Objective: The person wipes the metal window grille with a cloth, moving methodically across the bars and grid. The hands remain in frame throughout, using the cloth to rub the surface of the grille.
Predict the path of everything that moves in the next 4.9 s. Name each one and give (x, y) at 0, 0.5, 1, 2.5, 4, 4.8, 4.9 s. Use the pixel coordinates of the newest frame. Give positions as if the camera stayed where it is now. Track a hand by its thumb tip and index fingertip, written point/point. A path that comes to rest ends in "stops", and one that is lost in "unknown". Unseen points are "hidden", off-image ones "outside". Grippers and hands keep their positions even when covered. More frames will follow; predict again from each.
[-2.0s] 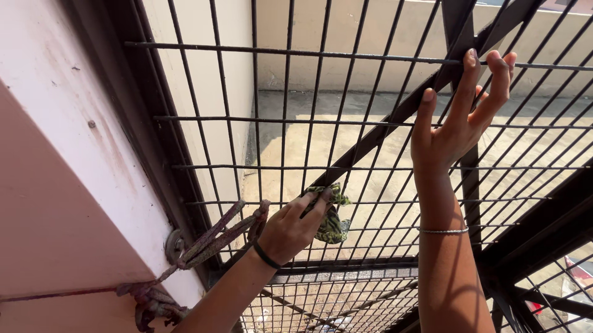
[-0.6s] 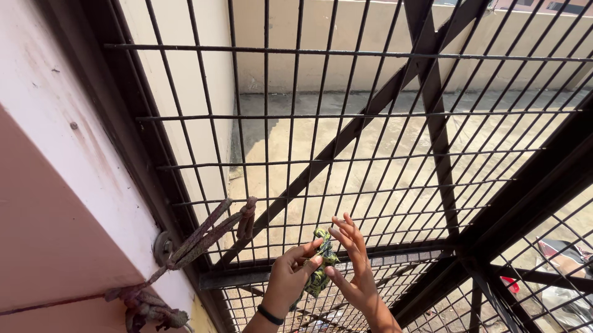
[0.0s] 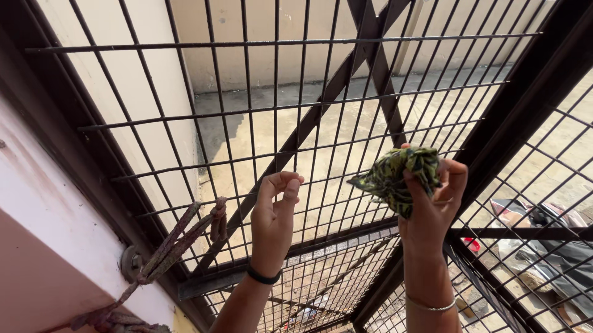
green patterned cloth: (402, 176) (415, 10) (356, 188) (454, 165) (449, 137) (513, 119) (579, 17)
left hand: (299, 183)/(302, 179) (279, 62)/(266, 27) (266, 67)/(264, 29) (263, 68)/(264, 31) (261, 68)/(263, 31) stops
right hand: (410, 173)/(435, 167) (422, 16)/outside (361, 194)/(355, 188) (465, 177)/(453, 162) (442, 159)/(446, 131) (504, 160)/(517, 124) (549, 83)/(586, 26)

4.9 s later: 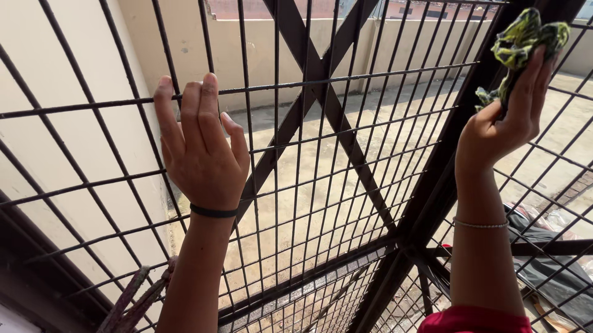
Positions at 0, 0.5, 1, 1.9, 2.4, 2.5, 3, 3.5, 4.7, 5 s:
green patterned cloth: (519, 54) (393, 150) (434, 174) (362, 246) (332, 147) (330, 180) (338, 233) (422, 200) (396, 136) (387, 115)
left hand: (214, 118)/(208, 83) (214, 118)/(209, 85) (210, 120)/(211, 83) (210, 122)/(210, 85) (212, 124)/(210, 91) (213, 124)/(210, 92) (219, 125)/(217, 90) (207, 125)/(209, 87) (213, 128)/(214, 99) (216, 126)/(214, 96)
right hand: (501, 111)/(526, 63) (392, 183)/(384, 159) (435, 212)/(437, 184) (384, 260)/(372, 241) (341, 174)/(323, 157) (339, 206)/(323, 191) (349, 250)/(335, 238) (434, 231)/(425, 211) (455, 74)/(442, 60) (392, 147)/(377, 128)

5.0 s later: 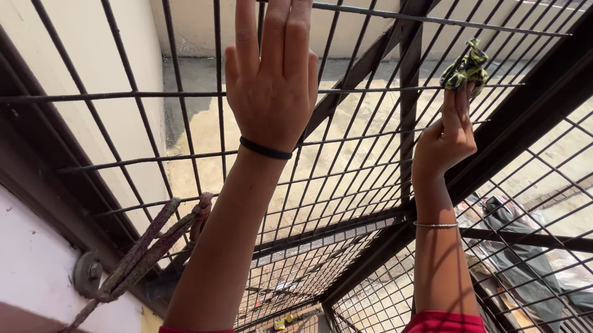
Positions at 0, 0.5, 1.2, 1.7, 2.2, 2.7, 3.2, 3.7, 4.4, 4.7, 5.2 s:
green patterned cloth: (466, 69) (383, 189) (435, 68) (356, 197) (489, 128) (418, 158) (380, 201) (451, 134) (352, 195) (340, 214) (335, 235)
left hand: (287, 39)/outside (286, 40)/outside (279, 38)/outside (279, 42)/outside (279, 33)/outside (279, 34)/outside (277, 35)/outside (274, 36)/outside (279, 36)/outside (279, 32)/outside (283, 27)/outside
right hand: (459, 108)/(450, 82) (375, 215)/(373, 201) (439, 103)/(448, 89) (355, 206)/(358, 202) (472, 143)/(492, 142) (420, 162)/(423, 155) (382, 211)/(385, 201) (454, 150)/(454, 141) (352, 212)/(355, 208) (344, 223)/(344, 218) (345, 245)/(341, 238)

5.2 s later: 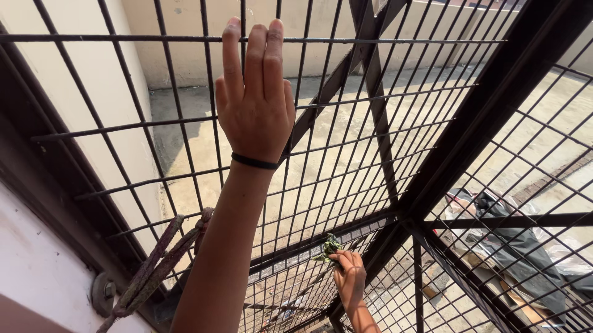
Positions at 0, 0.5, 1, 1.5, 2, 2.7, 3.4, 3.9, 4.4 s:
green patterned cloth: (330, 251) (361, 133) (312, 262) (411, 119) (325, 217) (393, 122) (346, 239) (307, 152) (360, 233)
left hand: (264, 76)/(273, 38) (265, 77)/(275, 38) (261, 84)/(271, 42) (256, 82)/(268, 44) (259, 85)/(271, 48) (256, 84)/(268, 42) (252, 84)/(264, 40) (257, 83)/(265, 42) (257, 82)/(265, 40)
right hand: (340, 259)/(336, 252) (357, 144)/(365, 133) (320, 278)/(315, 258) (388, 135)/(406, 127) (331, 236)/(329, 228) (382, 136)/(397, 129) (351, 247)/(355, 232) (310, 168)/(302, 159) (367, 237)/(371, 237)

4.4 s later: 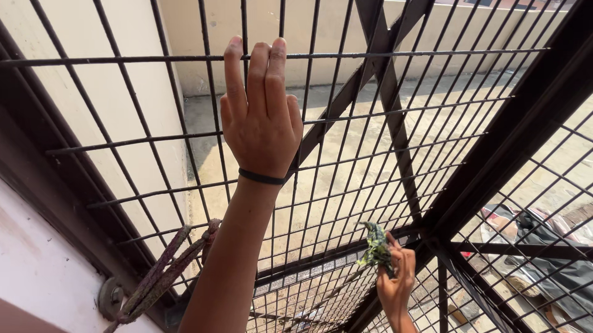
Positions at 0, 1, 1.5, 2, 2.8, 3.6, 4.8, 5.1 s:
green patterned cloth: (376, 248) (407, 242) (483, 138) (324, 208) (119, 226) (335, 132) (379, 196) (319, 213)
left hand: (267, 90)/(275, 47) (260, 100)/(271, 56) (259, 97)/(270, 55) (259, 95)/(268, 46) (298, 108)/(290, 52) (313, 114)/(285, 45) (305, 123)/(292, 40) (298, 120)/(290, 42)
right hand: (384, 253)/(387, 254) (403, 248)/(407, 238) (485, 143)/(486, 141) (342, 213)/(348, 204) (167, 257)/(162, 254) (320, 147)/(327, 136) (366, 196)/(368, 202) (311, 221)/(316, 219)

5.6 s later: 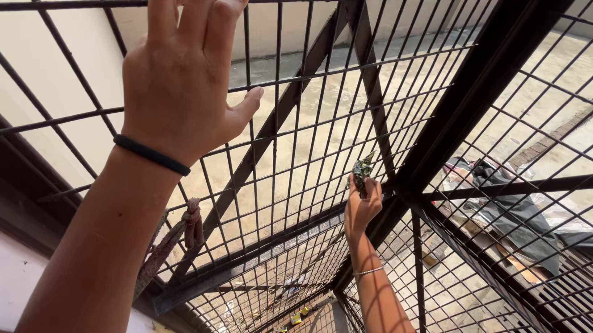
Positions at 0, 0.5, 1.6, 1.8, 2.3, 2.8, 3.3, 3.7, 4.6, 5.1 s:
green patterned cloth: (361, 173) (407, 131) (486, 70) (455, 73) (392, 189) (461, 65) (383, 199) (489, 27) (461, 70) (369, 154)
left hand: (254, 85)/outside (248, 57)/outside (218, 47)/(218, 10) (217, 58)/(216, 19) (214, 53)/(210, 10) (217, 43)/(210, 2) (215, 47)/outside (214, 42)/outside (213, 34)/outside (205, 37)/outside
right hand: (351, 176)/(356, 178) (381, 140)/(403, 133) (459, 87)/(477, 73) (444, 93)/(444, 83) (394, 196)/(393, 186) (453, 84)/(455, 73) (384, 209)/(383, 199) (461, 53)/(483, 32) (436, 92)/(450, 77) (364, 166)/(361, 159)

